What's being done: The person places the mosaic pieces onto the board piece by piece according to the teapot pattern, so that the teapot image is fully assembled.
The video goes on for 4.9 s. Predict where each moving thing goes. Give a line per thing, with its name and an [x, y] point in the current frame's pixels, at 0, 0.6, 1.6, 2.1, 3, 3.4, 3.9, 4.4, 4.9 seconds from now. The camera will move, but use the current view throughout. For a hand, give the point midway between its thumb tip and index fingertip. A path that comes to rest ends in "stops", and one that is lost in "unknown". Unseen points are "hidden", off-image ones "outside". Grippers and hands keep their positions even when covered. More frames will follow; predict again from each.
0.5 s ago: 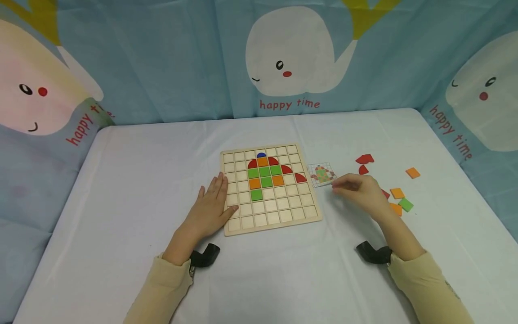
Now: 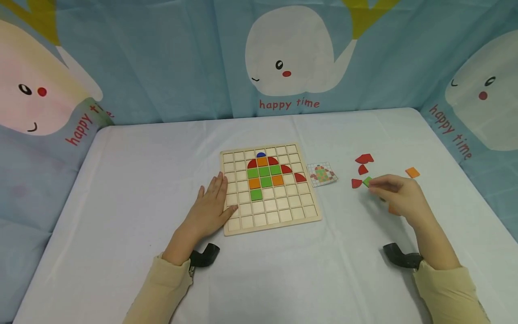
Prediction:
orange square tile: [397, 193] [397, 193] [396, 192] [396, 192] [393, 190] [389, 179] [363, 171] [332, 169] [304, 175]
right hand: [367, 187] [405, 193] [395, 193] [394, 194] [394, 189] [390, 179] [363, 170] [331, 169] [301, 173]

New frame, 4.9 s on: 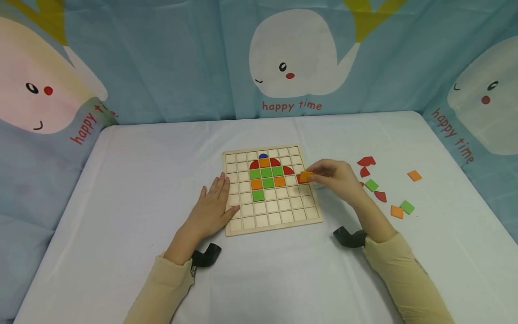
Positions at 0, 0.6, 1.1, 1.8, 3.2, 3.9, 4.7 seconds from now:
orange square tile: [306, 176] [268, 193] stops
right hand: [304, 175] [265, 190] [267, 192] [267, 191] [314, 195] [363, 185] [371, 183]

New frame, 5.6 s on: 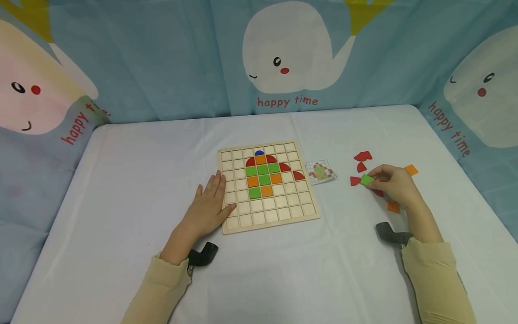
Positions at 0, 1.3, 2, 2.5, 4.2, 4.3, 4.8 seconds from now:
green square tile: [367, 180] [357, 173] [338, 176] [307, 178] [278, 189] stops
right hand: [366, 180] [358, 171] [339, 174] [305, 176] [276, 186] [276, 186] [284, 183]

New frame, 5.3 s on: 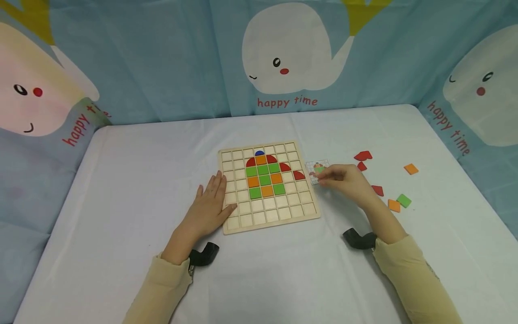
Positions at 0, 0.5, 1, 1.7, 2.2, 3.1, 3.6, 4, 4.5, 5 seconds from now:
red quarter-circle tile: [355, 180] [355, 180] [355, 180] [355, 180] [354, 181] [350, 181] [349, 181] [349, 181] [353, 175] [356, 168]
right hand: [314, 181] [339, 182] [361, 178] [367, 179] [353, 180] [348, 182] [345, 182] [345, 183] [353, 174] [356, 166]

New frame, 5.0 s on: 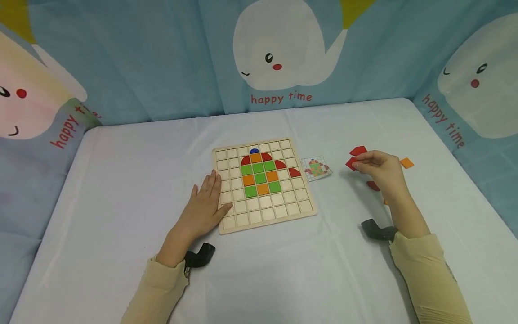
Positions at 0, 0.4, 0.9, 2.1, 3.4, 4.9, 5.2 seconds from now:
red quarter-circle tile: [351, 164] [350, 164] [341, 165] [299, 183] stops
right hand: [352, 162] [349, 162] [340, 163] [297, 182] [297, 180] [328, 168] [342, 168]

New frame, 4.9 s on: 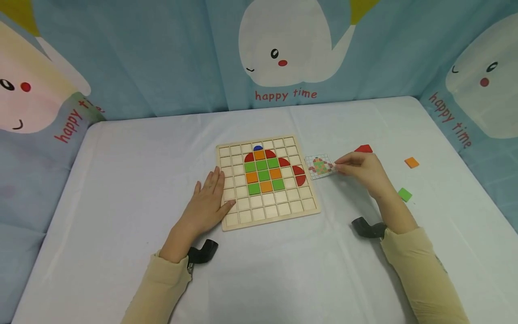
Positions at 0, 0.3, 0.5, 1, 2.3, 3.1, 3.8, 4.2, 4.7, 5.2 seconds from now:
orange square tile: [412, 162] [412, 162] [412, 162] [412, 162] [412, 163] [411, 161] [409, 161] [408, 154] [392, 149] [375, 150]
right hand: [332, 166] [346, 166] [353, 167] [362, 167] [417, 162] [414, 165] [411, 160] [409, 153] [395, 146] [376, 148]

